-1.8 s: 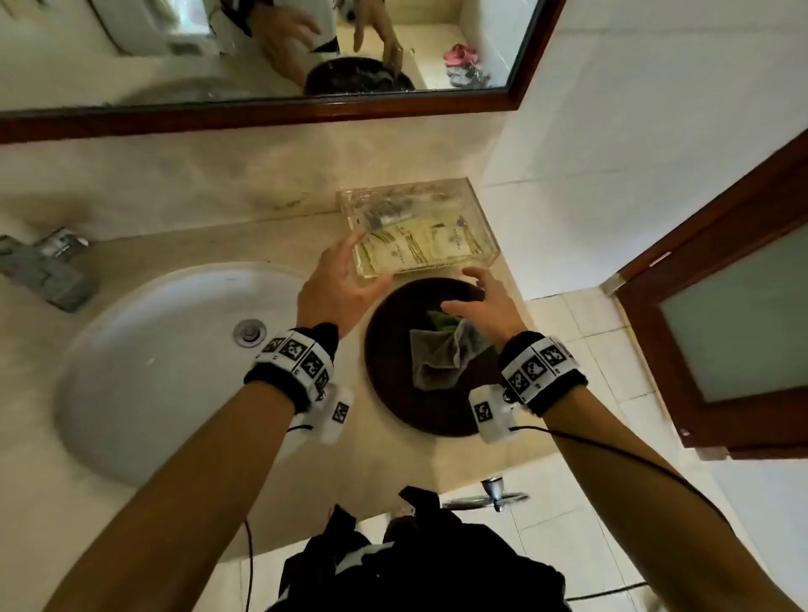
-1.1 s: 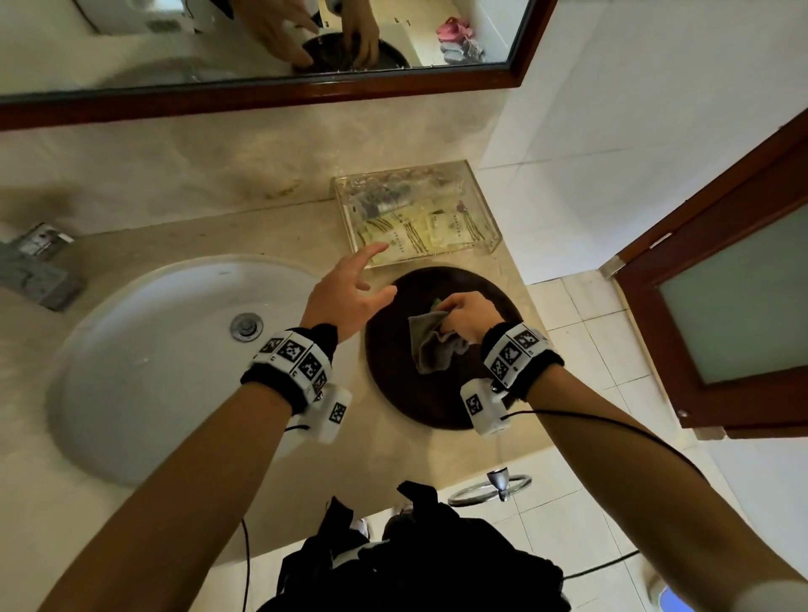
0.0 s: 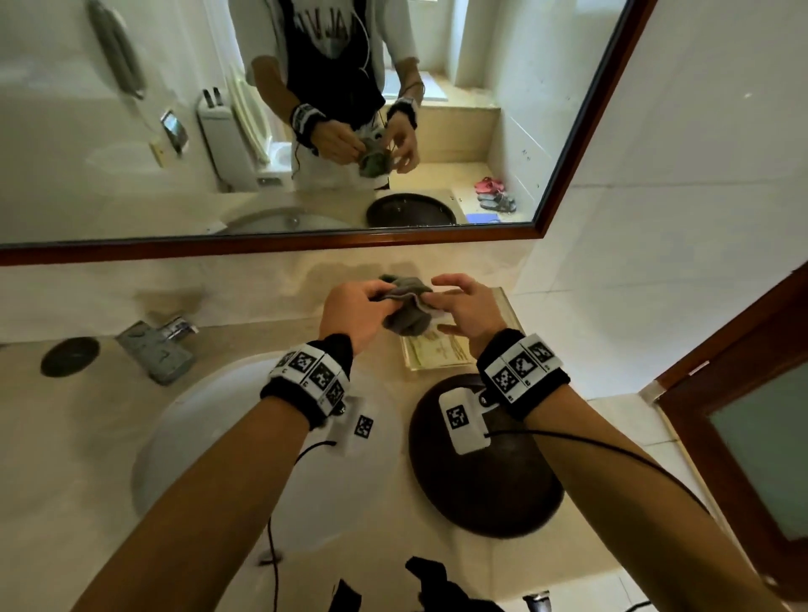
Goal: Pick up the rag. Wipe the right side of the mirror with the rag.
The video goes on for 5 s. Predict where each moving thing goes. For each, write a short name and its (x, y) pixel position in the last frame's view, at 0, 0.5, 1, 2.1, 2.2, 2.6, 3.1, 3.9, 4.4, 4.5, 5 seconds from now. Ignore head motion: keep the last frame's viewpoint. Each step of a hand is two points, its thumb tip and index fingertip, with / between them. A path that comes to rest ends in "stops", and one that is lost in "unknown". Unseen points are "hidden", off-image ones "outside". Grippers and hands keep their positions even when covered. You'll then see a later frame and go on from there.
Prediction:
grey-green rag: (408, 305) (401, 252) (430, 164) outside outside outside outside outside outside outside outside
left hand: (400, 299)/(401, 288) (395, 265)/(393, 234) (412, 148)/(392, 109) outside outside outside outside outside outside outside outside
right hand: (425, 296)/(430, 281) (407, 248)/(410, 227) (446, 163)/(449, 133) outside outside outside outside outside outside outside outside

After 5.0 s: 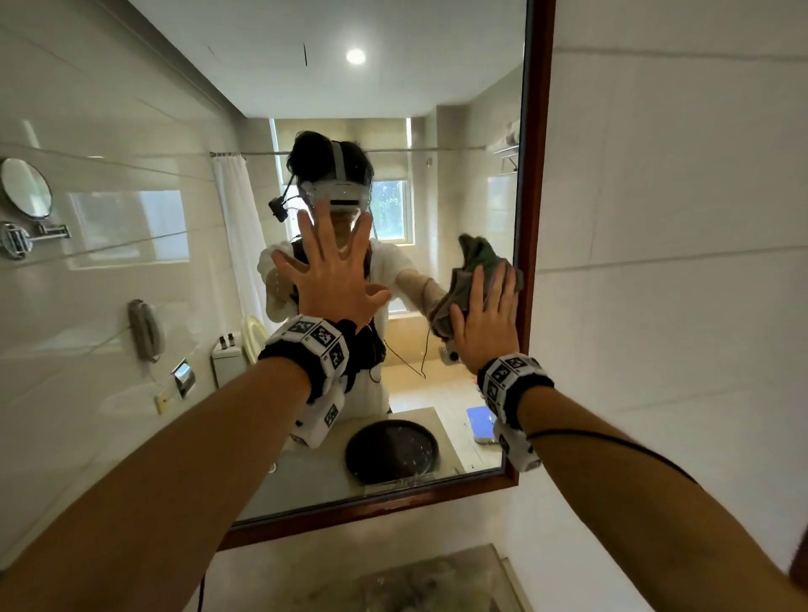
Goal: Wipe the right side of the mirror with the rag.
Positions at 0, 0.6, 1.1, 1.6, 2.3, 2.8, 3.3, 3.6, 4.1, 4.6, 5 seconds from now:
grey-green rag: (480, 283) (463, 285) (428, 278) (447, 386) (442, 371) (457, 351) (471, 314) (474, 387) (474, 456) (426, 489) (420, 474)
left hand: (397, 289)/(361, 211) (395, 316)/(363, 238) (385, 316)/(357, 243) (367, 362)/(355, 301) (377, 376)/(374, 307) (374, 371)/(369, 312) (372, 372)/(370, 314) (375, 375)/(371, 315) (372, 374)/(371, 317) (352, 400)/(339, 344) (333, 430)/(306, 369)
right hand: (454, 305)/(481, 271) (434, 305)/(460, 270) (397, 305)/(419, 265) (418, 403)/(445, 370) (412, 385)/(449, 360) (425, 360)/(462, 333) (438, 327)/(473, 299) (446, 397)/(485, 377) (448, 458)/(488, 453) (376, 492)/(423, 490) (388, 477)/(427, 473)

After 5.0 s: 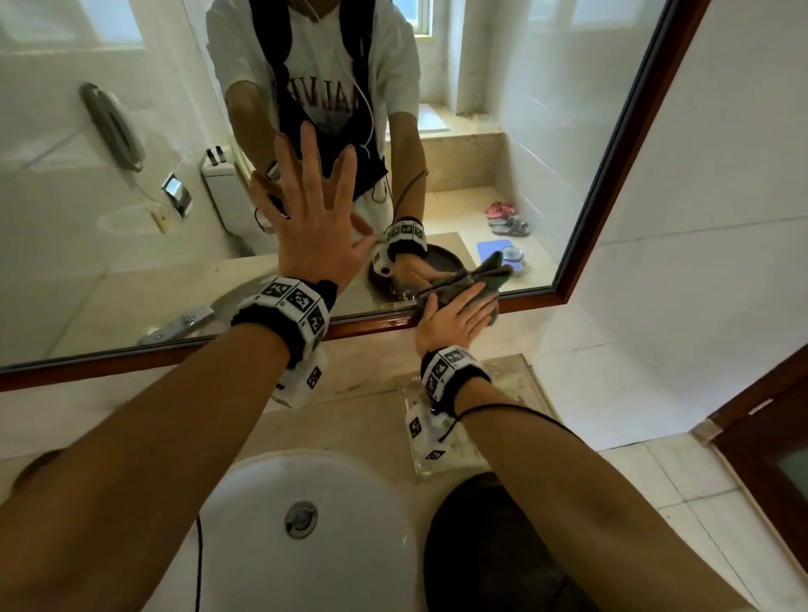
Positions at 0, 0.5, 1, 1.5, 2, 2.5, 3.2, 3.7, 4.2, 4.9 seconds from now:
grey-green rag: (466, 289) (462, 273) (485, 275) (514, 277) (359, 296) (474, 265) (309, 291) (350, 287) (416, 278) (305, 297)
left hand: (379, 232)/(345, 145) (387, 247)/(364, 164) (386, 249)/(364, 166) (371, 252)/(354, 168) (253, 278)/(192, 188) (277, 277)/(214, 191) (167, 283)/(115, 207) (214, 295)/(140, 213) (223, 286)/(140, 216) (155, 309)/(89, 232)
right hand: (432, 290)/(472, 288) (424, 263)/(472, 266) (446, 277)/(503, 272) (473, 280)/(530, 276) (304, 304)/(371, 287) (431, 255)/(494, 265) (261, 272)/(337, 289) (302, 275)/(379, 287) (370, 265)/(434, 282) (262, 290)/(339, 302)

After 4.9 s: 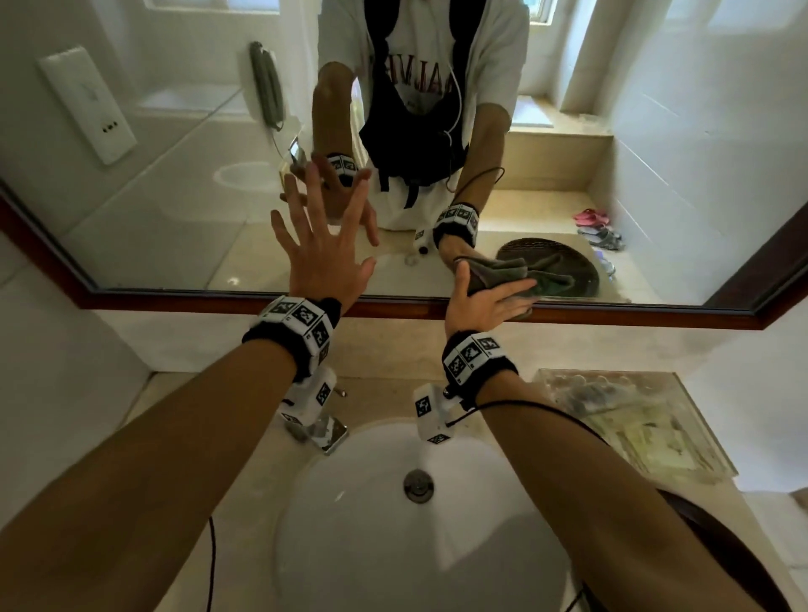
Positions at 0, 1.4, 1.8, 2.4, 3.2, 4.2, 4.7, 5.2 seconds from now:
grey-green rag: (499, 276) (409, 268) (353, 266) (508, 261) (366, 268) (411, 257) (318, 264) (287, 260)
left hand: (378, 264)/(358, 181) (237, 263)/(228, 174) (243, 249)/(186, 162) (302, 255)/(236, 167) (216, 248)/(145, 166) (190, 251)/(119, 166) (129, 270)/(50, 192) (117, 274)/(41, 194)
right hand: (463, 262)/(526, 287) (375, 239)/(433, 284) (320, 234)/(383, 282) (504, 234)/(538, 289) (338, 242)/(394, 287) (405, 229)/(443, 287) (296, 229)/(343, 287) (255, 224)/(313, 283)

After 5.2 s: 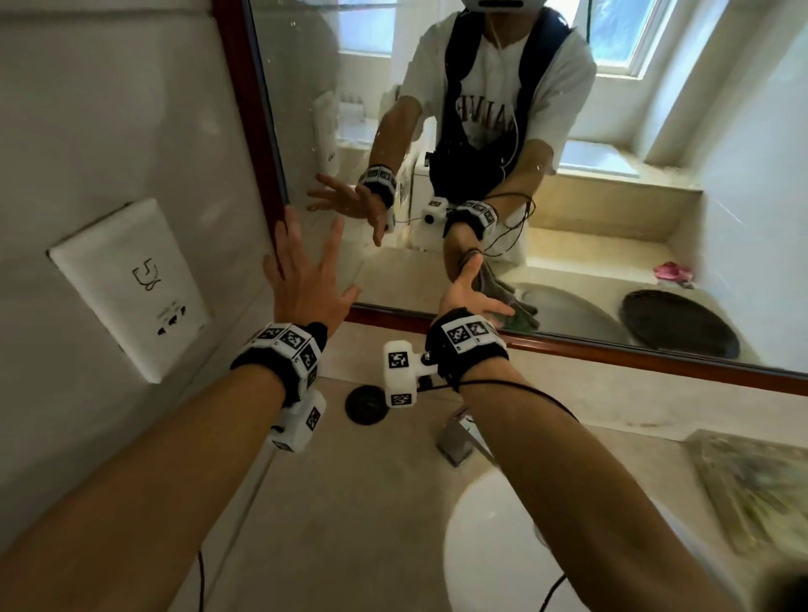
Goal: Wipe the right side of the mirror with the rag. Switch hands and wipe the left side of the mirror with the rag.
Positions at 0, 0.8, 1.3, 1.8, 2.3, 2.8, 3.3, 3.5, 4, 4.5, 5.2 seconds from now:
grey-green rag: (495, 293) (435, 256) (439, 244) (493, 195) (482, 130) (428, 157) (386, 95) (380, 96) outside (317, 84) (286, 39)
left hand: (360, 289)/(333, 217) (420, 281)/(411, 258) (455, 263)/(432, 234) (480, 199)/(478, 196) (474, 149)/(475, 117) (422, 178)/(418, 155) (393, 115)/(373, 83) (388, 123)/(370, 82) (307, 7)/outside (320, 122)/(325, 89) (298, 77)/(292, 44)
right hand: (479, 258)/(509, 317) (462, 226)/(427, 259) (458, 227)/(437, 264) (509, 204)/(491, 216) (500, 152)/(495, 155) (470, 176)/(462, 193) (460, 129)/(456, 30) (447, 126)/(438, 29) (395, 89)/outside (379, 122)/(396, 34) (383, 135)/(396, 56)

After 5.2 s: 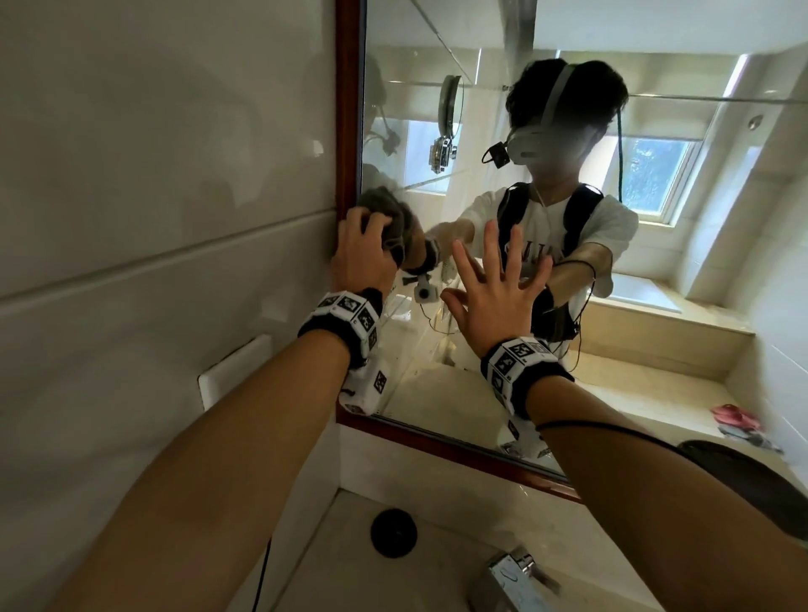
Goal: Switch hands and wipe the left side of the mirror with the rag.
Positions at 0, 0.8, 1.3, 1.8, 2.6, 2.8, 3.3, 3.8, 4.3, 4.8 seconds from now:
grey-green rag: (381, 223) (409, 270) (428, 333) (407, 345) (373, 352) (372, 381) (391, 412) (434, 351) (441, 393) (462, 386)
left hand: (385, 247)/(385, 226) (404, 287)/(406, 264) (426, 359)/(432, 349) (413, 362)/(409, 356) (373, 370)/(378, 369) (372, 403)/(376, 399) (392, 430)/(399, 423) (436, 363)/(439, 356) (446, 415)/(449, 413) (468, 401)/(472, 393)
right hand: (444, 291)/(461, 239) (443, 319)/(459, 270) (458, 346)/(471, 291) (455, 347)/(469, 291) (436, 365)/(445, 314) (434, 363)/(445, 314) (437, 366)/(444, 317) (489, 404)/(472, 346) (494, 407)/(493, 350) (515, 413)/(512, 356)

